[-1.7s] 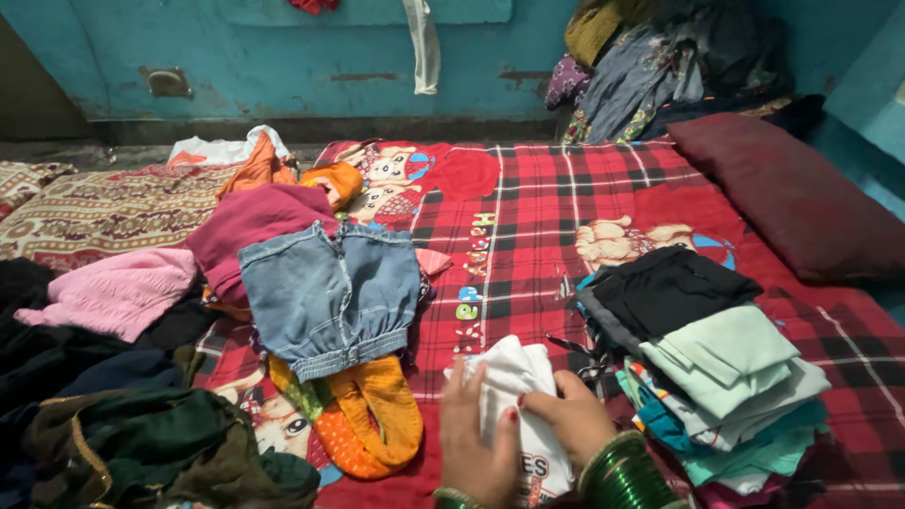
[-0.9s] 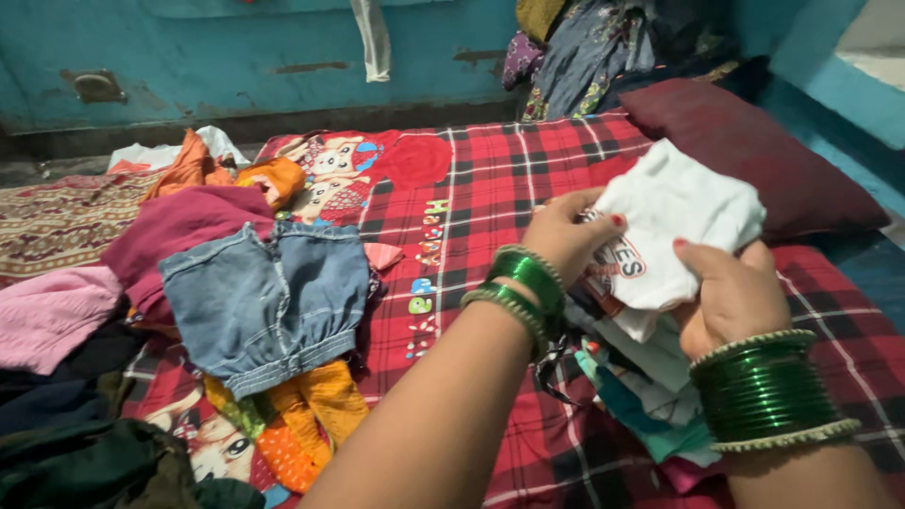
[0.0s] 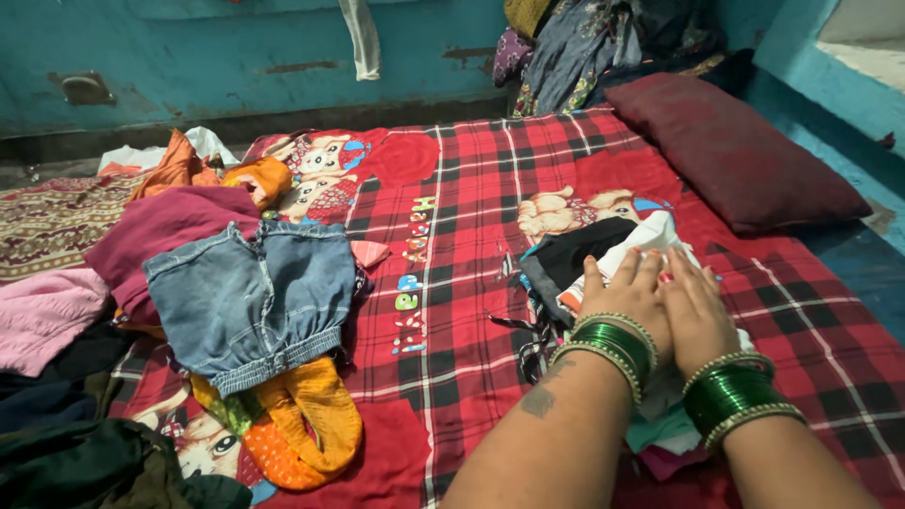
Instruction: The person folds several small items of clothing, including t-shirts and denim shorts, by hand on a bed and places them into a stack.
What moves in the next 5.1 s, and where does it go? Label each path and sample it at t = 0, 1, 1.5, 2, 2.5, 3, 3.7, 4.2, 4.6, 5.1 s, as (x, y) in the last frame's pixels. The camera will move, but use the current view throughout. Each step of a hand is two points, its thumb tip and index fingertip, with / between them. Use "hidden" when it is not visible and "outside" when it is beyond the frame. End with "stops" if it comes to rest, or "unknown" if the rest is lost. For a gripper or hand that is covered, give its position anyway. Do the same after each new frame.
white t-shirt with lettering: (629, 254) (581, 287) stops
off-white drawstring shorts: hidden outside outside outside outside (275, 444) (381, 435) (396, 393) (388, 423) (390, 406)
mustard yellow garment: hidden outside outside outside outside (168, 394) (174, 406) (80, 401) stops
teal garment: hidden outside outside outside outside (85, 385) (78, 381) outside stops
left hand: (668, 306)/(665, 269) (339, 322)/(324, 273) (43, 424)/outside outside (45, 397)/(25, 367) (274, 373)/(263, 322) (109, 435)/(61, 417) (316, 401)/(270, 349) (364, 419)/(366, 383) (381, 449)/(346, 382)
right hand: (666, 296)/(664, 267) (328, 322)/(330, 262) (130, 449)/(124, 367) (65, 494)/(67, 401) (102, 437)/(88, 322) (304, 362)/(288, 305) (402, 420)/(407, 408) (423, 381)/(421, 381) (442, 364)/(406, 380) (436, 372)/(413, 376)

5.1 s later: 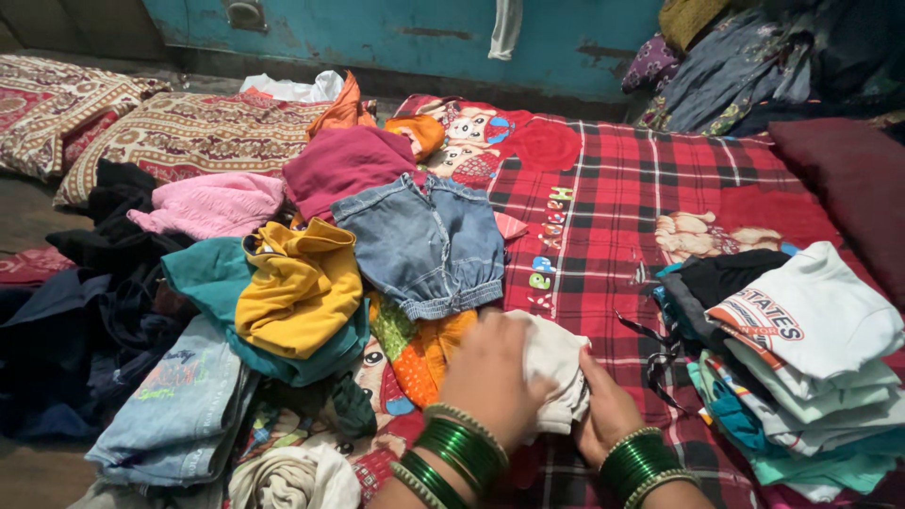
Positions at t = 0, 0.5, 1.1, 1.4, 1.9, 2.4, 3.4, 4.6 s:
off-white drawstring shorts: (549, 368) (544, 362) (532, 338) (537, 327) (601, 184) (563, 375) (561, 354) (569, 354)
left hand: (546, 402)/(518, 333) (521, 329)/(521, 313) (500, 287)/(495, 276) (500, 277)/(502, 274) (524, 166)/(502, 175) (476, 369)/(459, 408) (500, 346)/(493, 308) (578, 402)/(583, 362)
right hand: (584, 349)/(554, 347) (562, 358)/(547, 346) (576, 363)/(555, 350) (584, 373)/(599, 320) (687, 212)/(690, 179) (629, 449)/(609, 442) (634, 337)/(634, 325) (589, 404)/(597, 356)

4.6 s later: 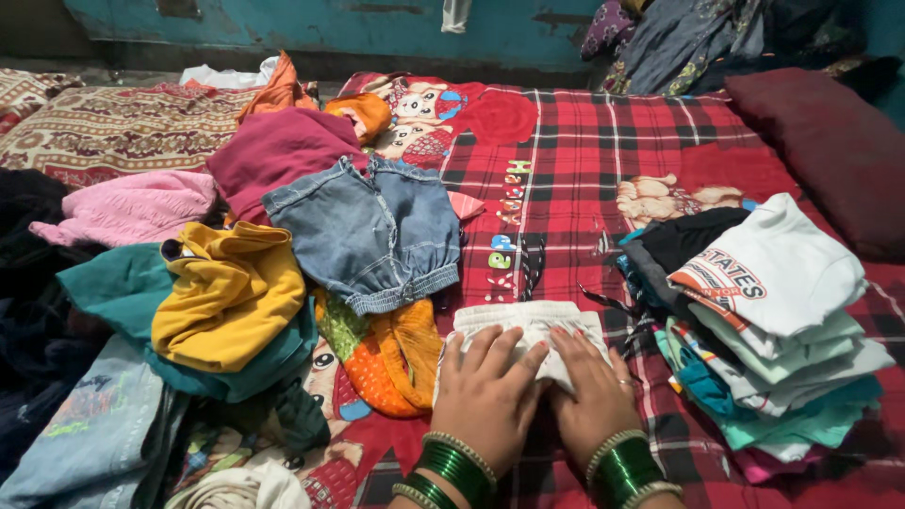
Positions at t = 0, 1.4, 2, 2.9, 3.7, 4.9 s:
off-white drawstring shorts: (523, 336) (526, 367) (786, 227) (781, 238) (803, 277) (803, 277)
blue denim shorts: (371, 230) (371, 230) (371, 230) (371, 230) (371, 230) (507, 278)
left hand: (536, 386)/(538, 343) (485, 343)/(482, 321) (760, 204)/(724, 153) (770, 292)/(770, 240) (699, 264)/(686, 205) (467, 323)/(489, 292)
right hand: (551, 384)/(556, 335) (568, 369)/(539, 343) (859, 230)/outside (785, 285)/(797, 244) (713, 248)/(725, 199) (581, 326)/(569, 280)

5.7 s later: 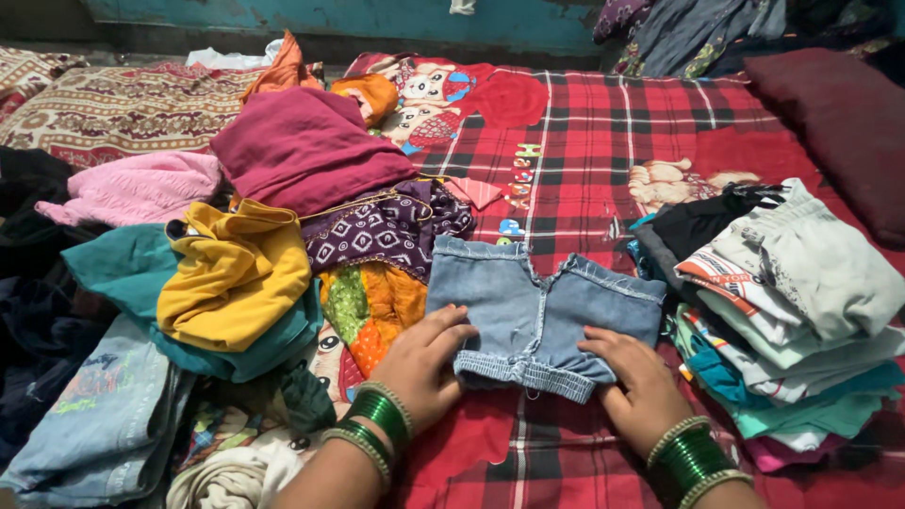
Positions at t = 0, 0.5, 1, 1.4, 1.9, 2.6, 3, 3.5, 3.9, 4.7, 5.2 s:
blue denim shorts: (540, 318) (538, 329) (540, 324) (531, 317) (533, 337) (513, 301) (500, 290) (502, 292) (561, 136) (541, 296) (545, 286)
left hand: (458, 373)/(471, 328) (444, 378)/(454, 352) (466, 309)/(454, 288) (475, 286)/(453, 278) (436, 295)/(455, 329) (428, 281)/(402, 265) (430, 305)/(405, 305) (422, 304)/(412, 310) (472, 122)/(489, 86) (451, 333)/(463, 311) (485, 246)/(479, 235)
right hand: (612, 386)/(587, 348) (615, 395)/(589, 349) (621, 339)/(623, 343) (603, 311)/(612, 292) (669, 316)/(641, 354) (516, 390)/(465, 356) (541, 381)/(504, 326) (530, 349)/(526, 313) (637, 77)/(635, 68) (603, 384)/(578, 352) (608, 265)/(605, 248)

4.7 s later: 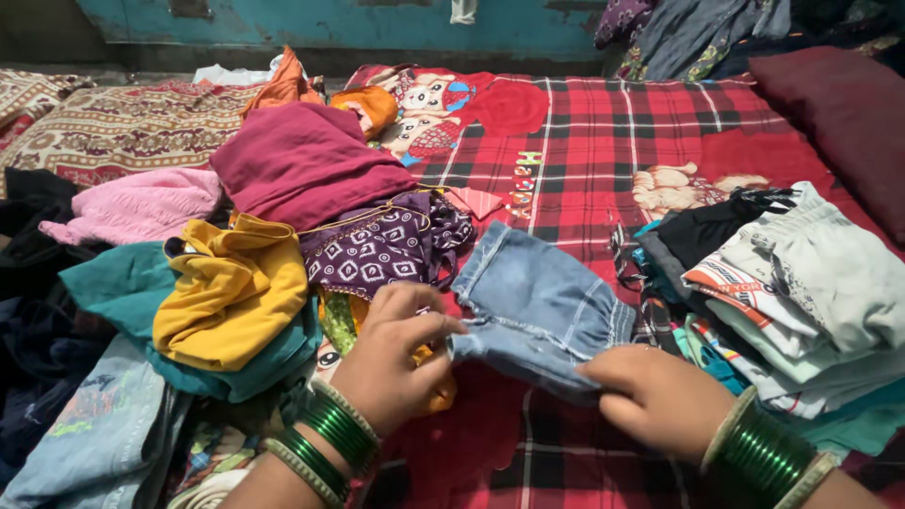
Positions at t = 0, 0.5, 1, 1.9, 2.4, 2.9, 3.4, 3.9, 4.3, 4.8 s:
blue denim shorts: (540, 311) (545, 299) (549, 311) (530, 333) (539, 331) (546, 332) (546, 332) (533, 341) (571, 298) (589, 325)
left hand: (446, 351)/(459, 329) (483, 259)/(477, 248) (494, 293)/(473, 257) (463, 311)/(455, 300) (495, 318)/(485, 268) (541, 350)/(532, 303) (522, 336)/(514, 292) (492, 342)/(456, 319) (565, 322)/(542, 294) (624, 352)/(600, 346)
right hand: (607, 401)/(581, 368) (610, 277)/(607, 259) (546, 378)/(560, 325) (549, 368)/(568, 324) (551, 371)/(572, 325) (567, 379)/(573, 328) (557, 377)/(587, 329) (559, 381)/(591, 334) (566, 386)/(594, 335) (640, 370)/(667, 331)

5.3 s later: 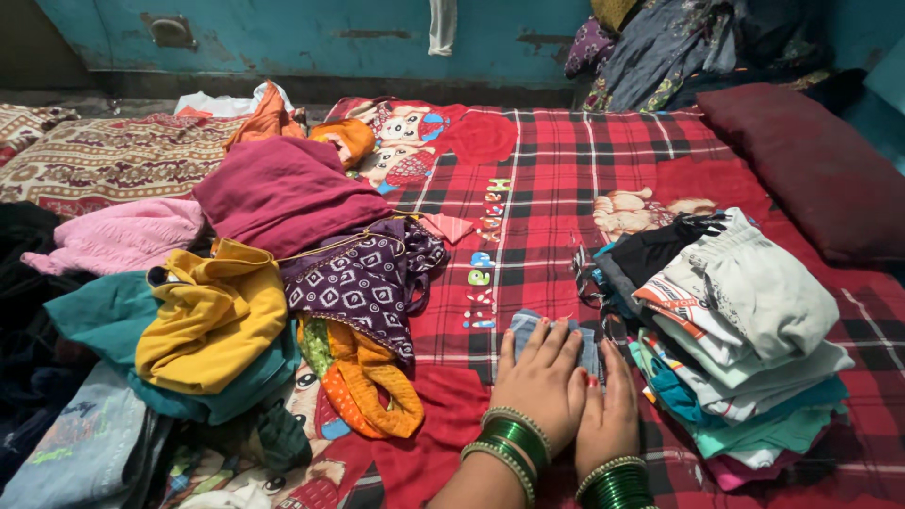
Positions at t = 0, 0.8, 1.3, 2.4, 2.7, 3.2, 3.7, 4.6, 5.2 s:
blue denim shorts: (554, 336) (568, 343) (531, 367) outside (802, 235) (764, 259) stops
mustard yellow garment: (211, 315) (211, 315) (211, 315) (211, 315) (211, 315) (211, 315) (211, 315) (223, 278) (511, 387)
left hand: (582, 374)/(574, 333) (545, 357)/(532, 315) (479, 325)/(488, 313) (843, 251)/(858, 213) (778, 280)/(778, 252) (728, 308)/(747, 272) (747, 277)/(769, 242) (256, 304)/(244, 290) (450, 332)/(438, 300)
right hand: (593, 379)/(608, 343) (557, 356)/(606, 344) (545, 376)/(579, 341) (890, 261)/outside (798, 264)/(857, 222) (765, 292)/(811, 269) (802, 256)/(867, 206) (389, 356)/(400, 319) (555, 370)/(538, 354)

